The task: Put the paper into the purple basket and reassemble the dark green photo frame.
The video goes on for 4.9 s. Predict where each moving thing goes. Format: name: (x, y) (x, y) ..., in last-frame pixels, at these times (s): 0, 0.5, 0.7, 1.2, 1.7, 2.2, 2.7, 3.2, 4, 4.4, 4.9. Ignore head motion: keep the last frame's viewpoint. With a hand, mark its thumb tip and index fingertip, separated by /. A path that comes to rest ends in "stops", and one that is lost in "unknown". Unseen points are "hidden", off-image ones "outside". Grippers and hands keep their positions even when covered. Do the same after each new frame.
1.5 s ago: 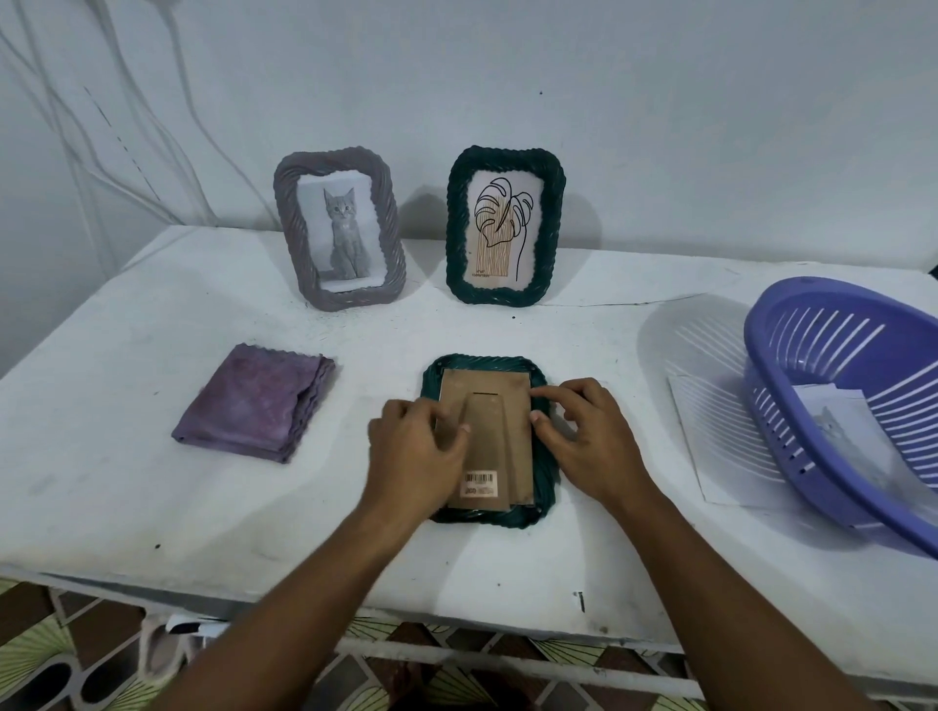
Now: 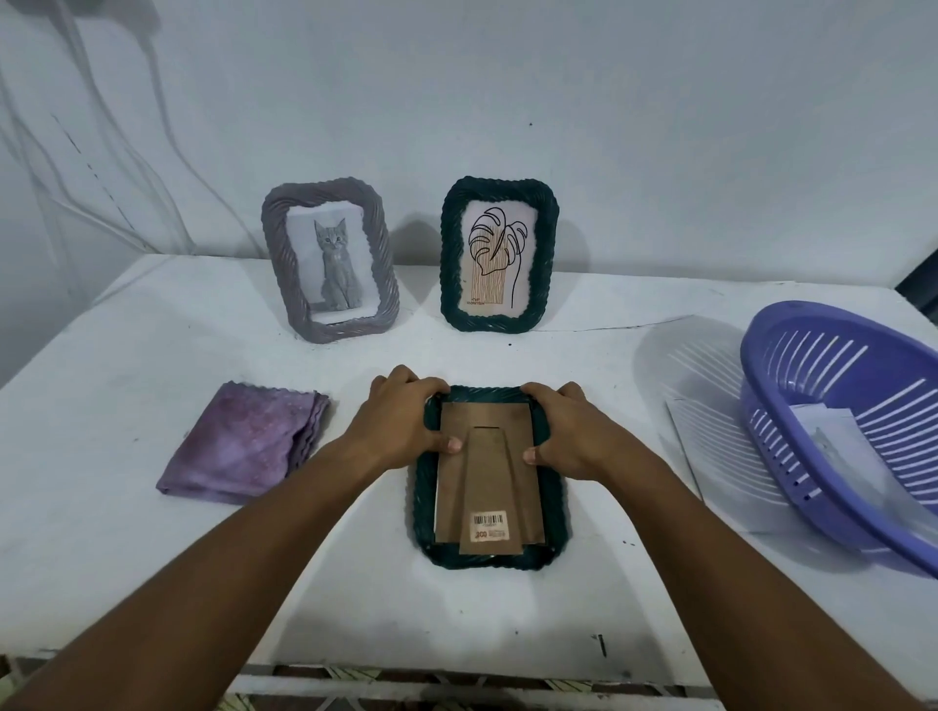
dark green photo frame with cat picture: (488, 474) (487, 473) (487, 471) (487, 473) (483, 477) (483, 479) (484, 480) (487, 486) (456, 460) (461, 439) (481, 459)
left hand: (465, 442)/(449, 383) (462, 442)/(453, 396) (463, 442)/(452, 394) (451, 427)/(452, 391) (443, 547)/(451, 513) (442, 555)/(440, 528) (444, 546)/(436, 536) (456, 528)/(451, 510) (504, 375)/(479, 365) (411, 387)/(428, 379) (424, 417)/(432, 390)
right hand: (520, 451)/(521, 382) (521, 449)/(519, 390) (522, 450)/(520, 391) (526, 445)/(523, 384) (536, 549)/(521, 501) (540, 558)/(532, 523) (534, 543)/(534, 521) (537, 509)/(529, 484) (537, 402)/(524, 378) (513, 442)/(512, 406) (534, 468)/(523, 427)

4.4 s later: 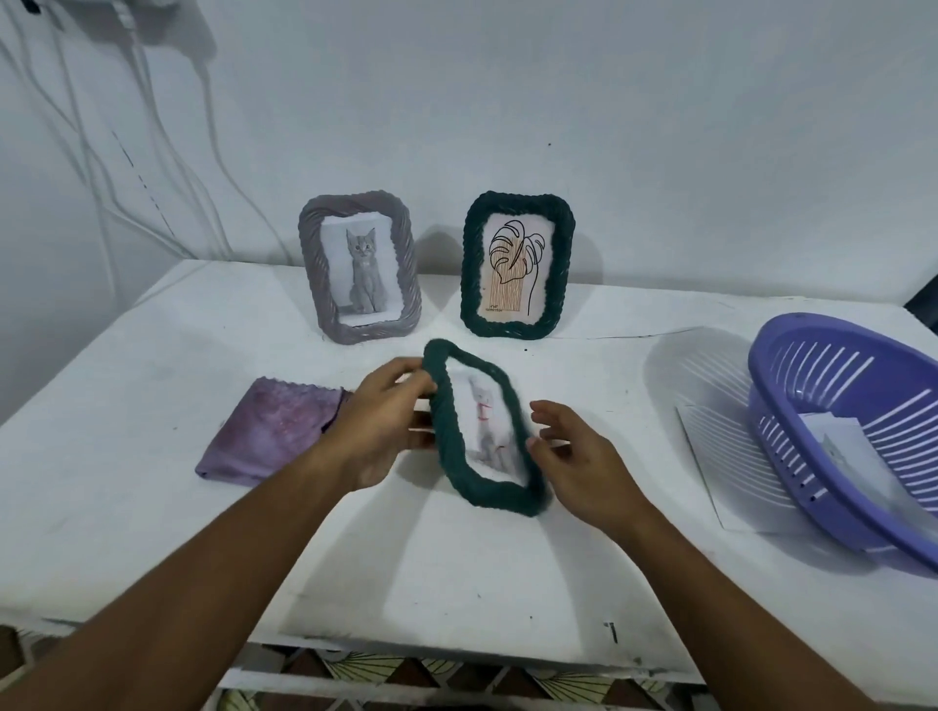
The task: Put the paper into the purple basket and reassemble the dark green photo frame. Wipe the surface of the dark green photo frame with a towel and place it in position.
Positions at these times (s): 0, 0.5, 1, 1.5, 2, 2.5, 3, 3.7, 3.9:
dark green photo frame with cat picture: (485, 427) (501, 449) stops
purple towel: (274, 430) (274, 430) (273, 431) (341, 422) (564, 426) (519, 450) (502, 445) (518, 431) (511, 409)
left hand: (436, 382)/(452, 375) (445, 414)/(452, 389) (332, 443)/(308, 425) (366, 373)/(349, 400) (532, 344)/(543, 351) (470, 456)/(469, 399) (464, 461)/(468, 398) (461, 466)/(468, 398) (468, 472)/(473, 406)
right hand: (529, 438)/(529, 405) (549, 465)/(538, 426) (545, 453)/(542, 420) (521, 430)/(520, 406) (556, 415)/(534, 398) (511, 471)/(515, 439) (498, 473)/(482, 448) (534, 443)/(511, 445) (503, 428)/(492, 411)

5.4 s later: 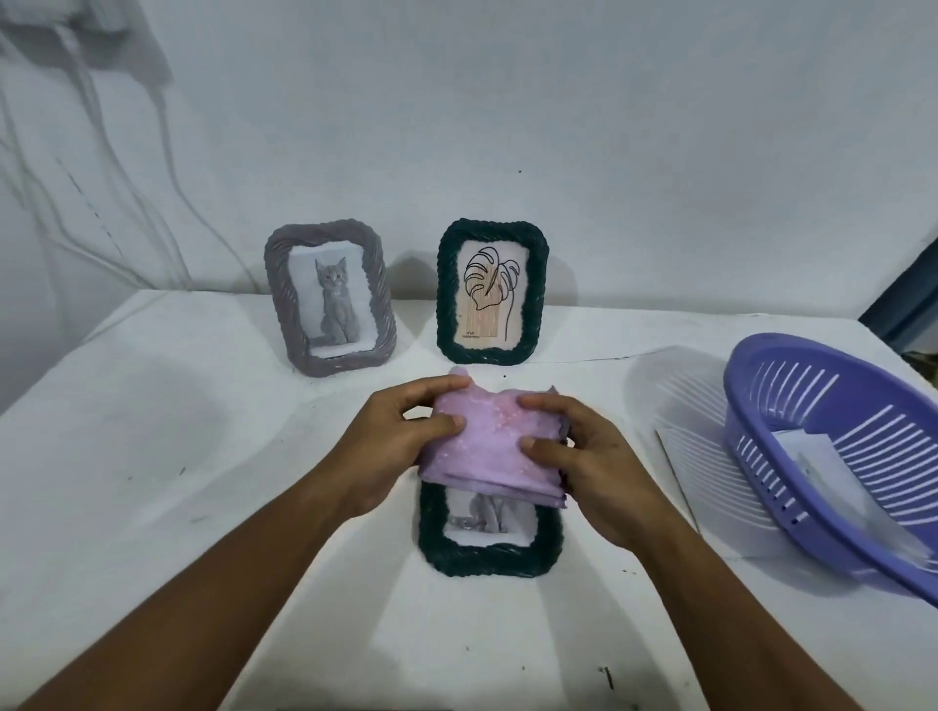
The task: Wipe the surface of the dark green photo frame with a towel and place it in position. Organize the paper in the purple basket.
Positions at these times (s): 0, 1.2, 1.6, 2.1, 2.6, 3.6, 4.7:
dark green photo frame with cat picture: (491, 495) (491, 495) (486, 490) (517, 452) (596, 350) (629, 305) (631, 309)
purple towel: (494, 443) (282, 492) (258, 483) stops
left hand: (459, 422)/(471, 383) (221, 485)/(236, 448) (432, 466)/(438, 423) (451, 467)/(462, 401) (532, 360)/(550, 292) (567, 310)/(594, 248) (698, 466)/(653, 419)
right hand: (520, 445)/(517, 404) (333, 481)/(327, 440) (532, 466)/(539, 430) (569, 432)/(573, 393) (641, 351)/(653, 305) (665, 314)/(704, 271) (749, 388)/(738, 367)

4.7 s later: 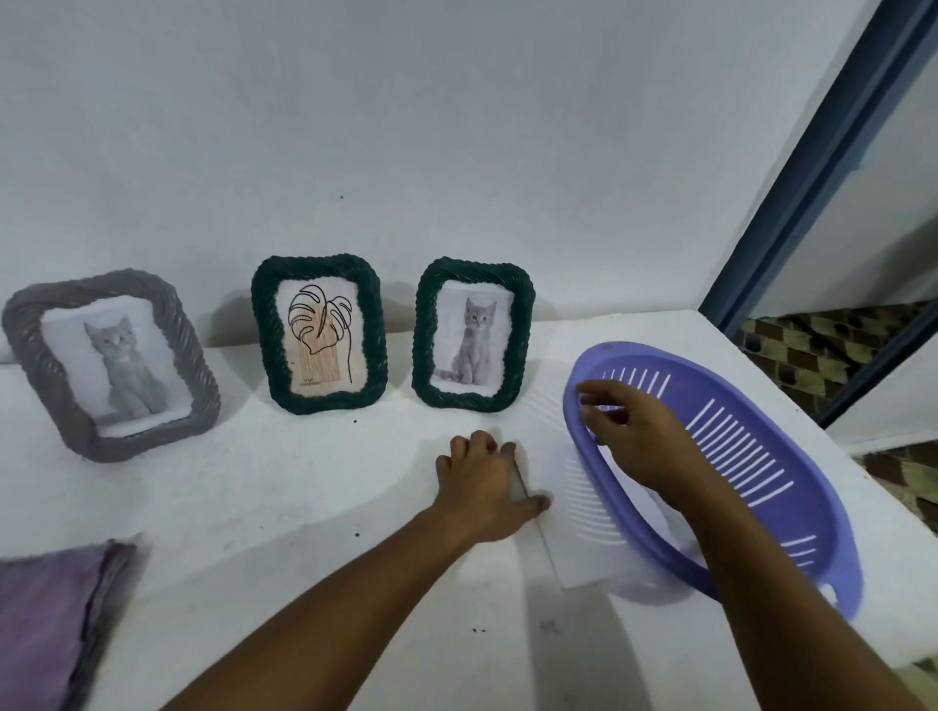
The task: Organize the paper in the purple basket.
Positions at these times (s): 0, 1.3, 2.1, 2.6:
paper sheets with rose print: (583, 510) (523, 452) (678, 405) (674, 505)
left hand: (551, 493)/(511, 446) (515, 417)/(488, 357) (638, 398)/(634, 361) (636, 479)/(629, 459)
right hand: (585, 408)/(576, 386) (584, 388)/(569, 383) (689, 391)/(690, 345) (674, 487)/(662, 431)

